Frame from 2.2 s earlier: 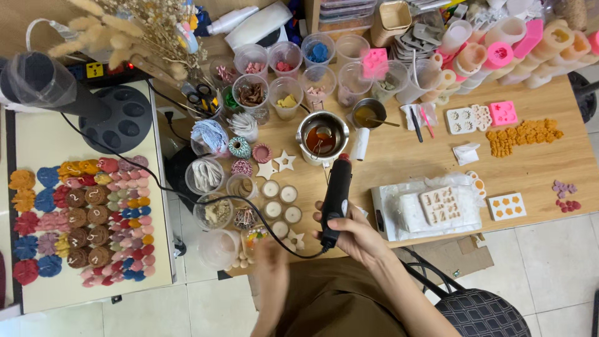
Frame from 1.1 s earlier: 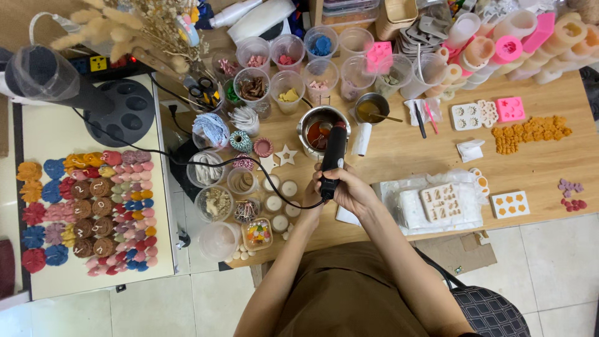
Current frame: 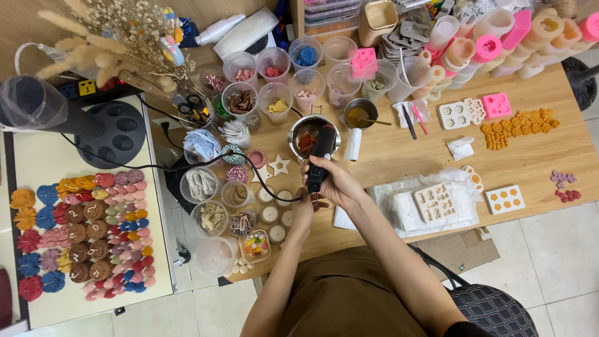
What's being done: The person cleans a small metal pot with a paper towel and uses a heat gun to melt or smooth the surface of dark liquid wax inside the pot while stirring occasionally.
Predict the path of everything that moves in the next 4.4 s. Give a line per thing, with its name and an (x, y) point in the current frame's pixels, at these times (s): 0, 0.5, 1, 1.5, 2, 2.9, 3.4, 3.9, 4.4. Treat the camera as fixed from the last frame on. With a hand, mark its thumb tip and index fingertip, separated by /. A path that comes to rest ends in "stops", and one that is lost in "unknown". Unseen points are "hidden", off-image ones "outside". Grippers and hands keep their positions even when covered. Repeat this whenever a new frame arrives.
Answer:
black heat gun: (320, 158) (332, 171) (322, 151) (324, 156) (329, 167) (323, 158) (321, 153) (323, 153) (329, 159)
right hand: (315, 157)/(311, 159) (326, 169)/(320, 172) (315, 150)/(311, 152) (317, 155)/(313, 158) (322, 166)/(316, 169) (315, 155)/(312, 158) (313, 151)/(310, 153) (315, 151)/(311, 154) (322, 157)/(319, 159)

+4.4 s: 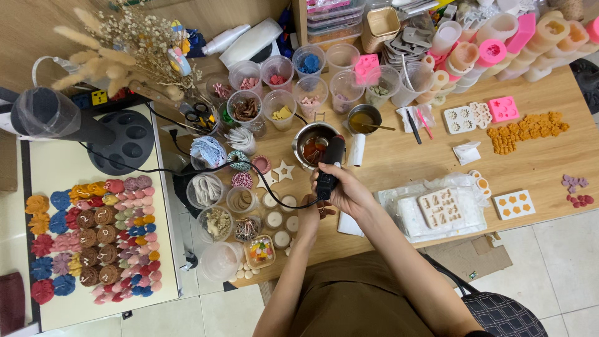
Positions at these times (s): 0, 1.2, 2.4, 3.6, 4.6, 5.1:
black heat gun: (330, 167) (324, 163) (327, 175) (323, 209) (331, 208) (338, 209)
left hand: (315, 195)/(323, 198) (313, 195)/(322, 197) (280, 187)/(283, 187) (271, 168)/(271, 167) (294, 223)/(296, 218) (300, 216)/(301, 211)
right hand: (323, 165)/(321, 167) (317, 161)/(314, 163) (323, 176)/(317, 178) (317, 216)/(316, 211) (326, 216)/(323, 211) (334, 217)/(331, 210)

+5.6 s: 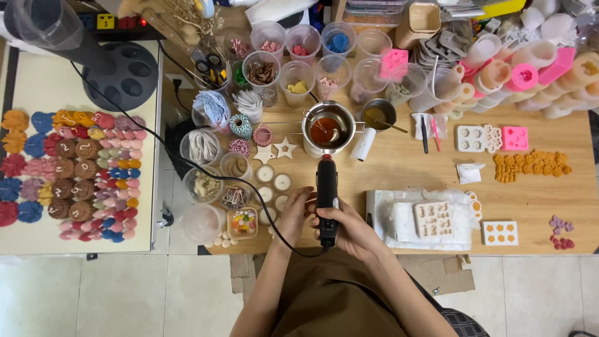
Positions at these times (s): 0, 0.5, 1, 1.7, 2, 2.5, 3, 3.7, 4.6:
left hand: (305, 192)/(311, 188) (305, 193)/(312, 191) (305, 195)/(312, 193) (301, 196)/(308, 193) (295, 197)/(302, 195) (292, 193)/(299, 190) stops

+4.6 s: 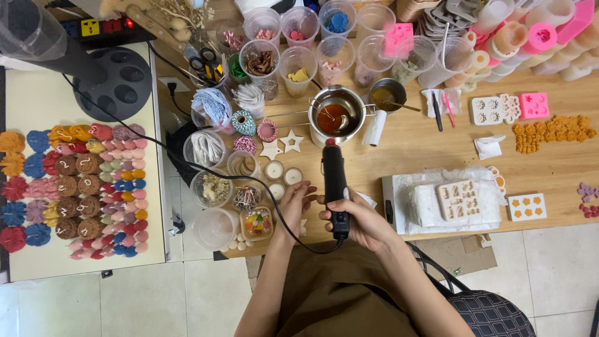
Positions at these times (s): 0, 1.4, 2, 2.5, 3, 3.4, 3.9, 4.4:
black heat gun: (335, 188) (340, 188) (348, 185) (355, 185) (376, 172) (380, 164) stops
left hand: (302, 187)/(309, 183) (290, 147)/(290, 129) (295, 151)/(294, 133) (290, 142)/(292, 125) (282, 125)/(292, 110) (285, 110)/(293, 99) (289, 103)/(295, 92) (289, 102)/(295, 92)
right hand: (332, 204)/(327, 185) (335, 204)/(331, 185) (342, 198)/(338, 182) (350, 200)/(345, 180) (374, 183)/(364, 168) (381, 174)/(369, 163) (382, 172)/(371, 163) (381, 173)/(368, 168)

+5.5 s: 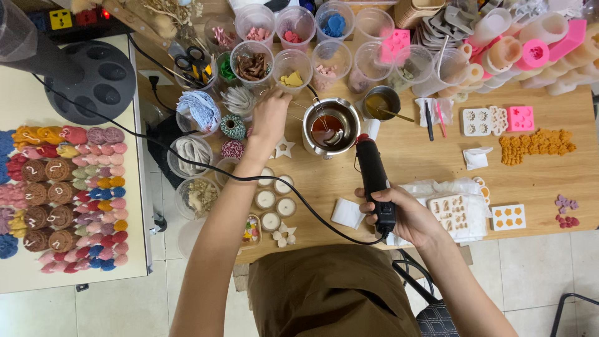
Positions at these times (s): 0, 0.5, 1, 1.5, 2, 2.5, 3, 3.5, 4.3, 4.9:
black heat gun: (375, 183) (373, 186) (374, 186) (374, 185) (376, 181) (375, 181) (374, 181) (383, 188) (357, 149) (342, 148)
left hand: (281, 105)/(288, 96) (282, 105)/(288, 98) (282, 105)/(289, 97) (282, 105)/(288, 96) (282, 104)/(289, 95) (283, 104)/(289, 95) (284, 103)/(289, 95) (281, 133)/(285, 123) (307, 182)/(297, 167) (297, 187)/(298, 182)
right hand: (376, 196)/(359, 192) (375, 199)/(358, 194) (377, 197)/(360, 189) (377, 195)/(363, 183) (379, 190)/(365, 177) (380, 191)/(365, 180) (378, 191)/(363, 180) (387, 196)/(368, 188) (360, 153)/(342, 143) (343, 151)/(328, 146)

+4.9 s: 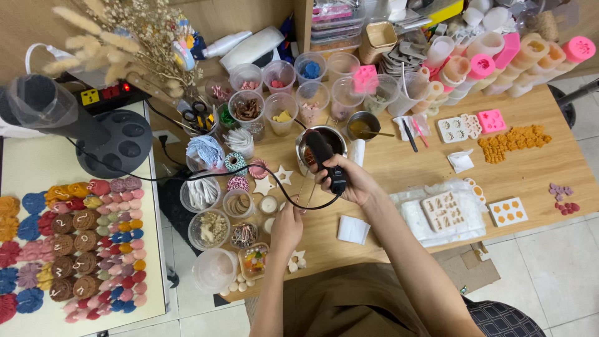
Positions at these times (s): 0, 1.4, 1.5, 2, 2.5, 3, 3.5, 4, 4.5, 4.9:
black heat gun: (327, 161) (333, 155) (336, 155) (329, 156) (339, 155) (344, 156) (327, 154) stops
left hand: (296, 208)/(297, 204) (299, 211)/(302, 200) (298, 210)/(301, 198) (298, 209)/(301, 203) (299, 208)/(301, 198) (294, 207)/(292, 194) (270, 187)/(270, 181) (265, 184)/(265, 177) (256, 178)/(256, 169) (256, 178)/(256, 168)
right hand: (327, 162)/(315, 162) (335, 155)/(319, 153) (339, 154)/(322, 152) (332, 156)/(317, 155) (343, 154)/(325, 152) (349, 156)/(331, 154) (332, 155)/(317, 156) (330, 154)/(313, 156) (332, 151)/(314, 150) (333, 152)/(314, 151)

